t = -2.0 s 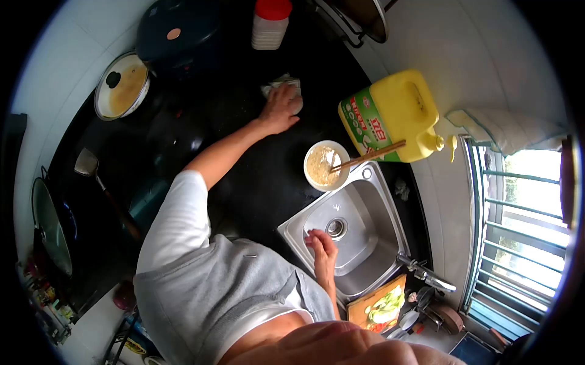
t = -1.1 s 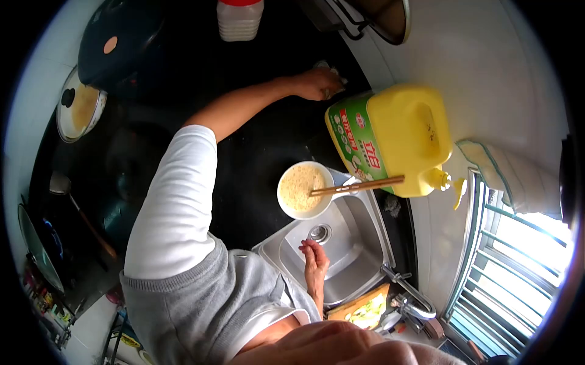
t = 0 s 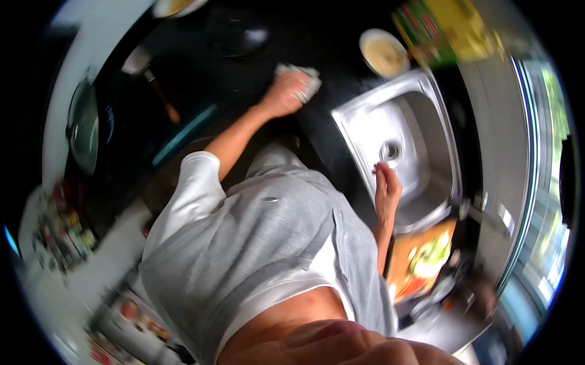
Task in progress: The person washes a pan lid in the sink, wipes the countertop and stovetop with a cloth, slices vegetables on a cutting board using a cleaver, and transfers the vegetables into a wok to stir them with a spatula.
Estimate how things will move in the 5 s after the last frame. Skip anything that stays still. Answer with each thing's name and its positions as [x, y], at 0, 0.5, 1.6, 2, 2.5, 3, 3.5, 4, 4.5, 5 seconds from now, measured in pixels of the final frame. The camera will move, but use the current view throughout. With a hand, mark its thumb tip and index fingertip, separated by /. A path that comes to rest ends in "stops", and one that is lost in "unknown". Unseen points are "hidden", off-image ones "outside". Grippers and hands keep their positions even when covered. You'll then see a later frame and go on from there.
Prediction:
crumpled white dishcloth: [300, 81] [377, 237] [369, 243] [374, 250] [366, 243] [360, 166] [289, 137] [185, 101] [173, 64] [145, 32]
metal spatula with wooden handle: [153, 82] [153, 82] [153, 82] [153, 82] [153, 82] [153, 82] [153, 82] [153, 82] [153, 82] [141, 107]
left hand: [300, 97]/[306, 89] [363, 243]/[369, 247] [377, 242]/[382, 236] [358, 212]/[358, 211] [367, 210]/[367, 206] [314, 209]/[313, 194] [235, 227]/[236, 220] [196, 221]/[197, 213] [174, 108]/[154, 96] [157, 135]/[143, 124]
right hand: [380, 170]/[379, 165] [384, 271]/[386, 268] [377, 243]/[384, 233] [389, 257]/[390, 253] [365, 236]/[377, 230] [375, 147]/[370, 137] [289, 129]/[281, 120] [189, 116]/[184, 105] [174, 79]/[169, 69] [145, 41]/[142, 36]

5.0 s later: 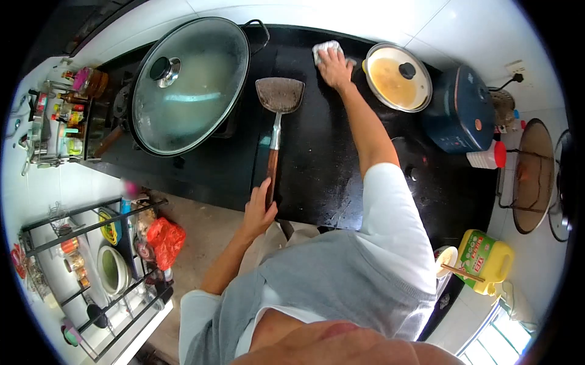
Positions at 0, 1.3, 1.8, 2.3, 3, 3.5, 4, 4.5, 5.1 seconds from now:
crumpled white dishcloth: [329, 53] [267, 45] [238, 150] [280, 156] [390, 223] [305, 216] [163, 167] [118, 178] [135, 124]
metal spatula with wooden handle: [274, 148] [237, 221] [213, 242] [211, 231] [280, 168] [276, 147] [219, 167] stops
left hand: [274, 202]/[268, 177] [242, 271]/[236, 255] [228, 283]/[219, 271] [217, 269]/[212, 256] [271, 209]/[274, 192] [281, 187]/[279, 167] [171, 226]/[167, 217] [122, 186]/[114, 177] [143, 126]/[144, 129]
right hand: [321, 64]/[321, 51] [262, 56]/[261, 47] [245, 165]/[239, 160] [282, 168]/[281, 161] [382, 235]/[385, 232] [317, 227]/[315, 216] [171, 180]/[166, 174] [163, 210]/[163, 196] [179, 192]/[180, 187]

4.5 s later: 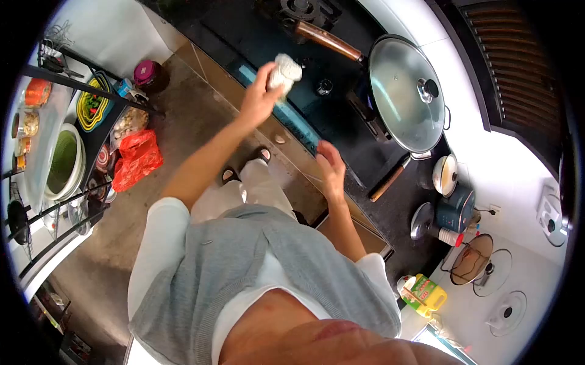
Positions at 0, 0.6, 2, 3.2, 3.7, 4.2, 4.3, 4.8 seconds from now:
crumpled white dishcloth: [284, 74] [334, 52] [358, 2] [344, 11] outside [228, 21] [245, 27] [315, 40]
left hand: [283, 87]/[275, 66] [349, 68]/[341, 68] [355, 1]/[361, 3] [344, 9]/[344, 9] outside [220, 27]/[227, 26] [240, 36]/[246, 33] [312, 46]/[311, 44]
right hand: [319, 157]/[322, 143] [331, 149]/[328, 144] [287, 130]/[286, 129] [282, 153]/[284, 153] [287, 132]/[287, 132] [285, 114]/[287, 114] [287, 113]/[289, 113] [280, 189]/[281, 188]

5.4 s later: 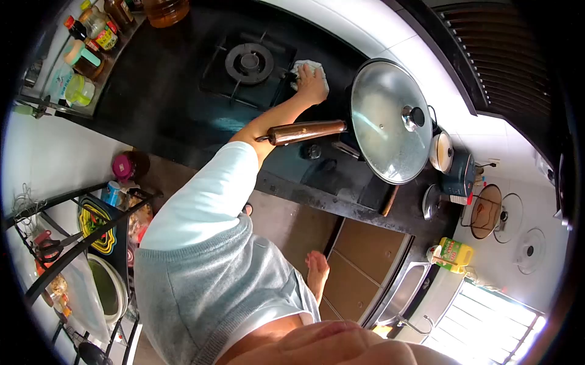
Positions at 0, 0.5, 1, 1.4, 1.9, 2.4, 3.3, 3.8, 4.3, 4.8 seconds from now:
crumpled white dishcloth: [309, 75] [289, 108] [171, 116] [186, 53] [221, 18] [166, 95] [313, 176] [345, 192] [368, 206] [429, 243]
left hand: [326, 92]/[317, 69] [275, 121]/[276, 118] [162, 132]/[158, 117] [191, 53]/[186, 44] [216, 18]/[217, 11] [162, 98]/[165, 90] [315, 196]/[325, 193] [346, 211]/[354, 210] [377, 216]/[380, 213] [439, 247]/[439, 245]
right hand: [313, 256]/[312, 253] [291, 222]/[289, 217] [257, 196]/[255, 191] [232, 166]/[231, 162] [237, 177]/[237, 174] [231, 172]/[232, 166] [298, 277]/[299, 273] [323, 276]/[323, 272] [376, 259]/[376, 255] [385, 283]/[384, 280]

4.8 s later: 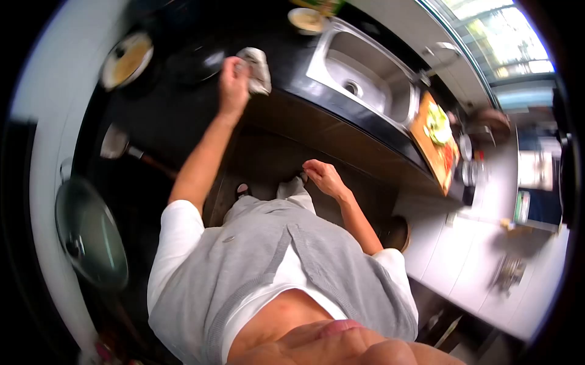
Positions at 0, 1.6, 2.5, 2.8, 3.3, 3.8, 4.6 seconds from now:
crumpled white dishcloth: [255, 70] [251, 55] stops
left hand: [249, 65]/[246, 61] [400, 68]/[395, 72] [380, 57]/[381, 61] [394, 57]/[387, 57] [416, 77]/[415, 66] [394, 56]/[393, 57] [394, 68]/[395, 67]
right hand: [308, 172]/[306, 167] [404, 64]/[394, 63] [387, 72]/[386, 63] [397, 66]/[390, 63] [399, 75]/[392, 71] [399, 66]/[390, 64] [409, 71]/[410, 65]

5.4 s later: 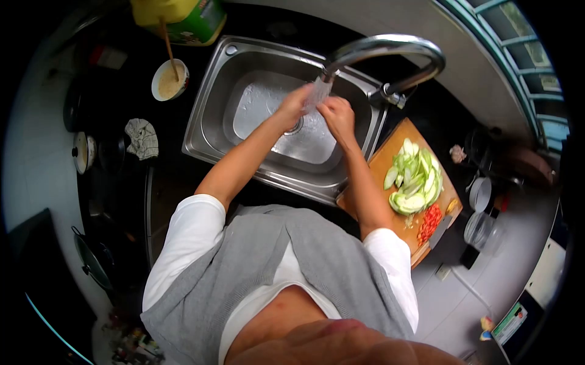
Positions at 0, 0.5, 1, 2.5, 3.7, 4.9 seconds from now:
large glass wok lid: [91, 261] [91, 261] [91, 261] [91, 261] [95, 261] [89, 221]
left hand: [307, 85]/[319, 89] [286, 164]/[288, 153] [290, 169]/[292, 149] [115, 259]/[98, 254] [84, 263]/[83, 264] [74, 225]/[69, 222]
right hand: [319, 105]/[323, 106] [406, 86]/[401, 81] [322, 130]/[321, 119] [179, 190]/[179, 177] [148, 216]/[148, 208] [160, 117]/[171, 103]

